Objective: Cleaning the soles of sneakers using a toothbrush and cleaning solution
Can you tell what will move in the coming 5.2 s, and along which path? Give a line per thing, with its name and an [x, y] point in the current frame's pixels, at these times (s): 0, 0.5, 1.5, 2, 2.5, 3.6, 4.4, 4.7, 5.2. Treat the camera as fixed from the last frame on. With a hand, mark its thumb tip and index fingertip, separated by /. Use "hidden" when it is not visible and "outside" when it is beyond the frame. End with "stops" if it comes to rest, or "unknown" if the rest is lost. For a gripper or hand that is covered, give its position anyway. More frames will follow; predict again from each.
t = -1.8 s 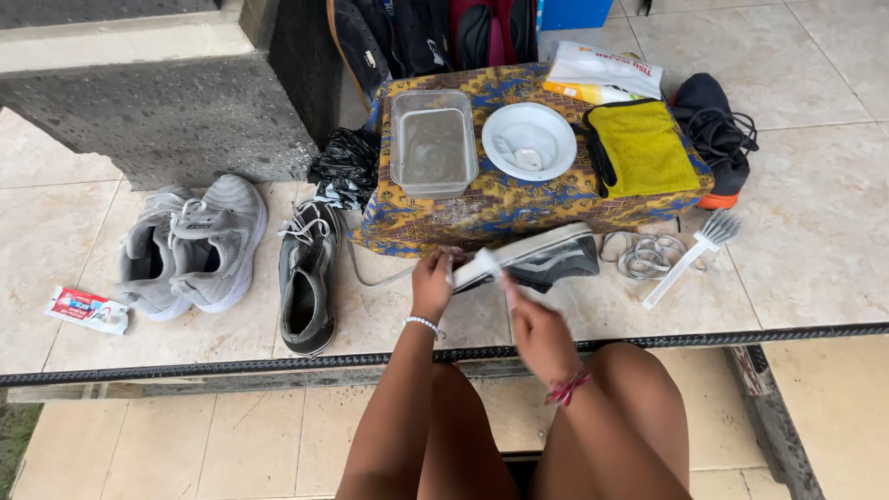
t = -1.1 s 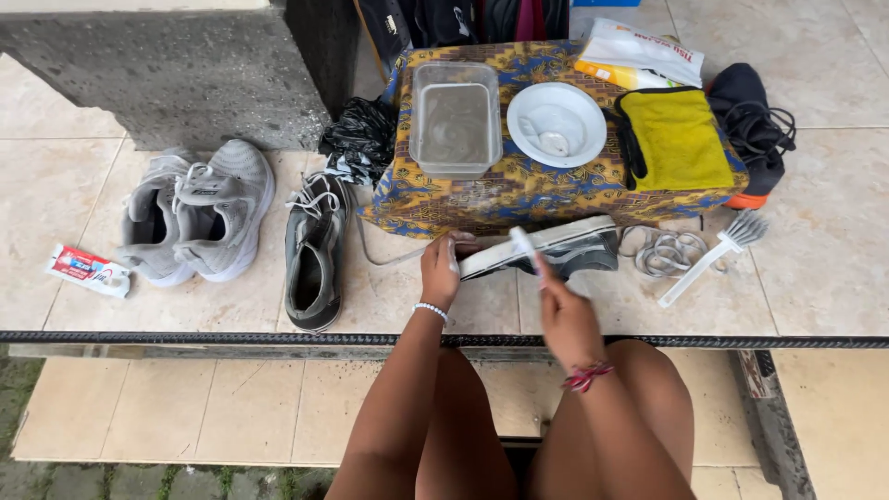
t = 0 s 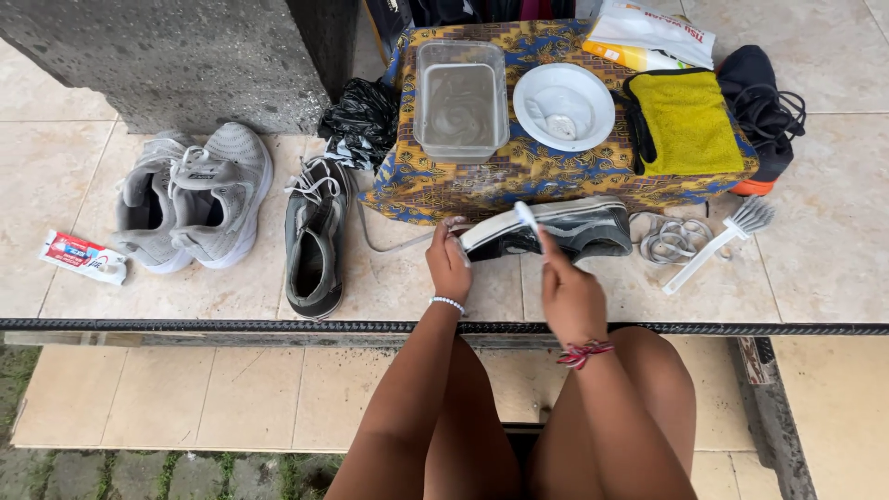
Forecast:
white and purple toothbrush: [536, 228] [541, 230] [482, 265] [536, 225] [472, 268] [587, 231] [552, 249] [610, 231] [568, 250]
left hand: [449, 240]/[463, 222] [451, 241]/[466, 231] [451, 246]/[461, 218] [495, 259]/[477, 221] [485, 250]/[456, 225] [481, 240]/[469, 227] [527, 200]/[508, 222] [525, 212]/[513, 220] [527, 208]/[513, 215]
right hand: [552, 270]/[538, 228] [556, 275]/[541, 232] [504, 301]/[482, 264] [549, 259]/[536, 222] [498, 299]/[475, 267] [590, 269]/[587, 231] [567, 291]/[550, 257] [614, 271]/[607, 231] [575, 294]/[566, 244]

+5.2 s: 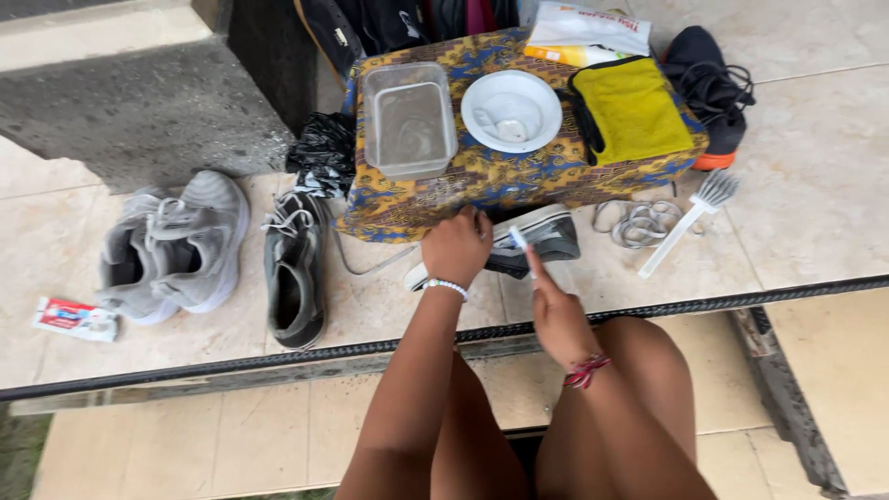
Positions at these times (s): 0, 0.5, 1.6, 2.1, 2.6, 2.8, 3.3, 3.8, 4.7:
black sneaker with white sole and side stripe: [497, 246] [492, 245] [487, 245] [473, 243] [462, 248] [454, 247] [448, 258] [434, 253] [451, 264]
white and purple toothbrush: [526, 253] [542, 237] [556, 220] [554, 224] [536, 248] [531, 258] [531, 240] [517, 240] [528, 250]
left hand: [485, 218]/[474, 226] [476, 217]/[467, 226] [506, 231]/[472, 226] [499, 293]/[500, 289] [532, 243]/[532, 243] [523, 236]/[527, 242] [517, 244]/[521, 250] [495, 242]/[501, 237] [514, 241]/[512, 243]
right hand: [539, 295]/[524, 247] [554, 272]/[540, 232] [556, 257]/[560, 216] [557, 245]/[555, 229] [549, 255]/[540, 252] [541, 271]/[532, 249] [551, 280]/[536, 236] [532, 282]/[519, 240] [548, 294]/[532, 251]

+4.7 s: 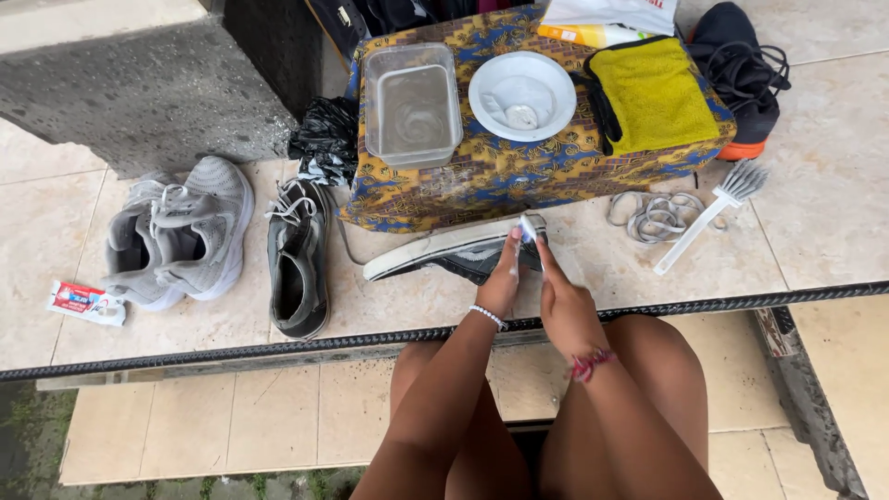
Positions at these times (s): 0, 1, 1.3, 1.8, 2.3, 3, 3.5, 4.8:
left hand: [519, 230]/[518, 231] [527, 237]/[514, 250] [536, 251]/[531, 233] [531, 238]/[528, 238] [524, 236]/[522, 242] [518, 232]/[518, 231] [524, 234]/[521, 237] [532, 233]/[525, 239]
right hand: [552, 286]/[537, 240] [545, 277]/[537, 224] [549, 281]/[542, 227] [545, 270]/[543, 226] [544, 283]/[541, 238] [545, 267]/[543, 225] [548, 265]/[544, 224] [553, 259]/[546, 225]

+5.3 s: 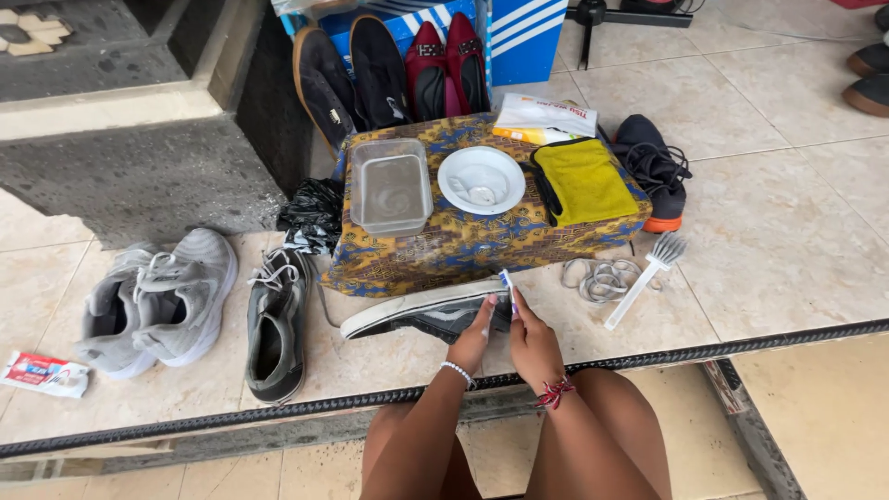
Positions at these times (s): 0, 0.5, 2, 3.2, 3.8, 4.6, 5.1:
black sneaker with white sole and side stripe: [426, 311] [433, 316] [432, 319] [433, 313] [436, 316] stops
white and purple toothbrush: [511, 294] [519, 310] [520, 317] [493, 327] [494, 323] [488, 318] [497, 300]
left hand: [500, 292]/[496, 302] [505, 297]/[498, 308] [500, 299]/[497, 307] [487, 303]/[484, 301] [491, 329]/[484, 322] [504, 326]/[494, 321] [507, 316]/[499, 306]
right hand: [518, 323]/[512, 288] [527, 342]/[520, 306] [526, 342]/[519, 310] [504, 360]/[492, 322] [508, 351]/[491, 318] [500, 345]/[485, 314] [506, 327]/[492, 293]

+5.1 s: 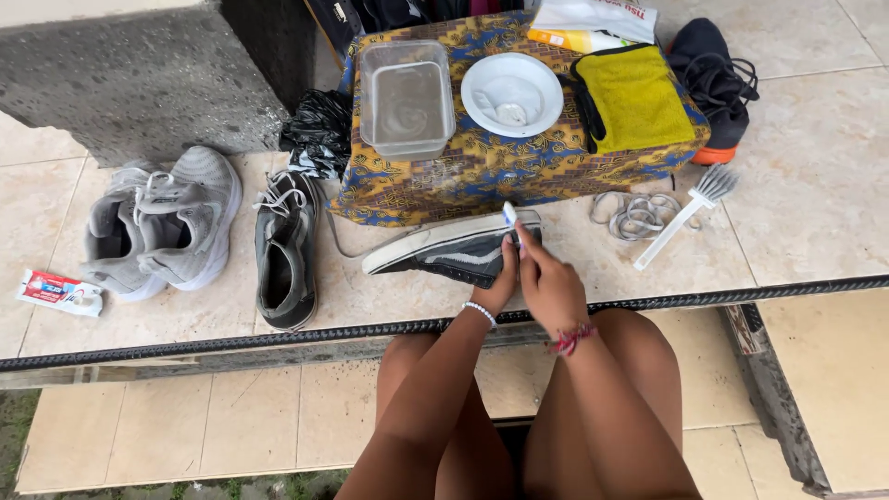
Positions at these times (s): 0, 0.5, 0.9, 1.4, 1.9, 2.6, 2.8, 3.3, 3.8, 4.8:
white and purple toothbrush: [517, 229] [516, 225] [537, 233] [537, 220] [538, 225] [512, 232] [548, 225] [538, 221] [537, 215] [502, 238]
left hand: [523, 246]/[515, 236] [524, 252]/[513, 242] [528, 246]/[515, 238] [519, 256]/[506, 249] [525, 242]/[513, 238] [517, 276]/[503, 259] [517, 275]/[503, 258] [519, 274]/[503, 259] [520, 273]/[504, 260] [527, 250]/[517, 242]
right hand: [525, 259]/[511, 221] [524, 256]/[511, 217] [546, 257]/[535, 222] [542, 248]/[535, 214] [545, 254]/[541, 217] [526, 270]/[509, 230] [560, 247]/[552, 223] [550, 250]/[542, 223] [552, 248]/[542, 224] [518, 275]/[506, 243]

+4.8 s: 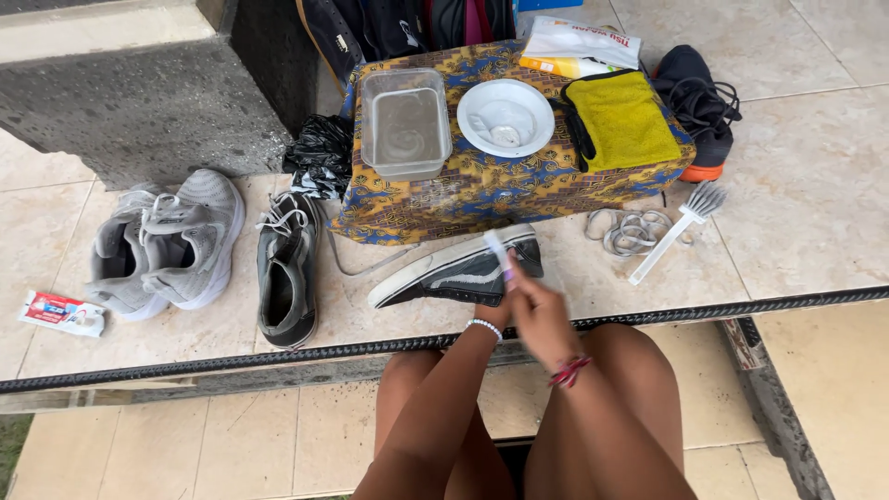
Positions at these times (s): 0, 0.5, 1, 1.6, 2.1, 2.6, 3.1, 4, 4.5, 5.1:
white and purple toothbrush: [501, 258] [494, 261] [465, 289] [490, 273] [498, 274] [492, 265] [480, 281] [481, 281] [484, 274] [502, 264]
left hand: [526, 270]/[516, 262] [524, 270]/[513, 264] [524, 278]/[518, 261] [522, 283]/[521, 265] [514, 283]/[516, 260] [528, 273]/[519, 264] [524, 278]/[515, 265] [510, 289]/[504, 273] [516, 276]/[508, 266] [502, 288]/[499, 270]
right hand: [518, 294]/[505, 263] [510, 301]/[496, 290] [482, 322]/[461, 288] [507, 313]/[493, 301] [515, 311]/[497, 280] [507, 300]/[494, 279] [492, 313]/[474, 284] [491, 311]/[470, 273] [498, 314]/[478, 287] [510, 297]/[498, 280]

